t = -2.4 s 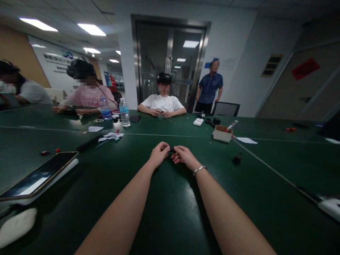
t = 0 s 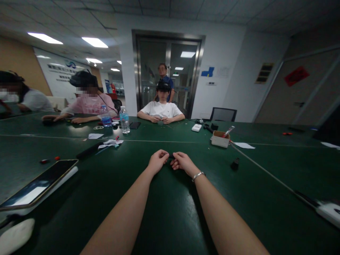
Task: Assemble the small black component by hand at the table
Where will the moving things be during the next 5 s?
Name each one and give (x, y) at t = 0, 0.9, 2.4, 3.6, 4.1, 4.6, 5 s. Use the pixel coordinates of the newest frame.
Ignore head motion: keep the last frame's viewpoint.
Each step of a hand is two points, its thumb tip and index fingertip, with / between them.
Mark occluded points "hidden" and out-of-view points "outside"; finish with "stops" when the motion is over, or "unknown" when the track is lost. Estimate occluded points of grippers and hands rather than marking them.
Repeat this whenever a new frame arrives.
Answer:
left hand: (169, 155)/(168, 155) (168, 152)/(167, 158) (168, 154)/(166, 161) (161, 149)/(162, 160) (165, 152)/(166, 153) (167, 156)/(167, 153) (166, 154)/(166, 157)
right hand: (172, 153)/(173, 156) (172, 157)/(172, 155) (171, 159)/(170, 156) (167, 158)/(166, 153) (171, 153)/(170, 155) stops

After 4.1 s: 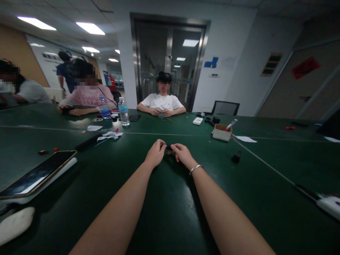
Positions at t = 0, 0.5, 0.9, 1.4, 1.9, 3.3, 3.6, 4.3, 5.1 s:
left hand: (165, 144)/(165, 145) (166, 148)/(166, 145) (165, 146)/(165, 150) (164, 143)/(164, 151) (162, 141)/(162, 152) (165, 150)/(166, 146) stops

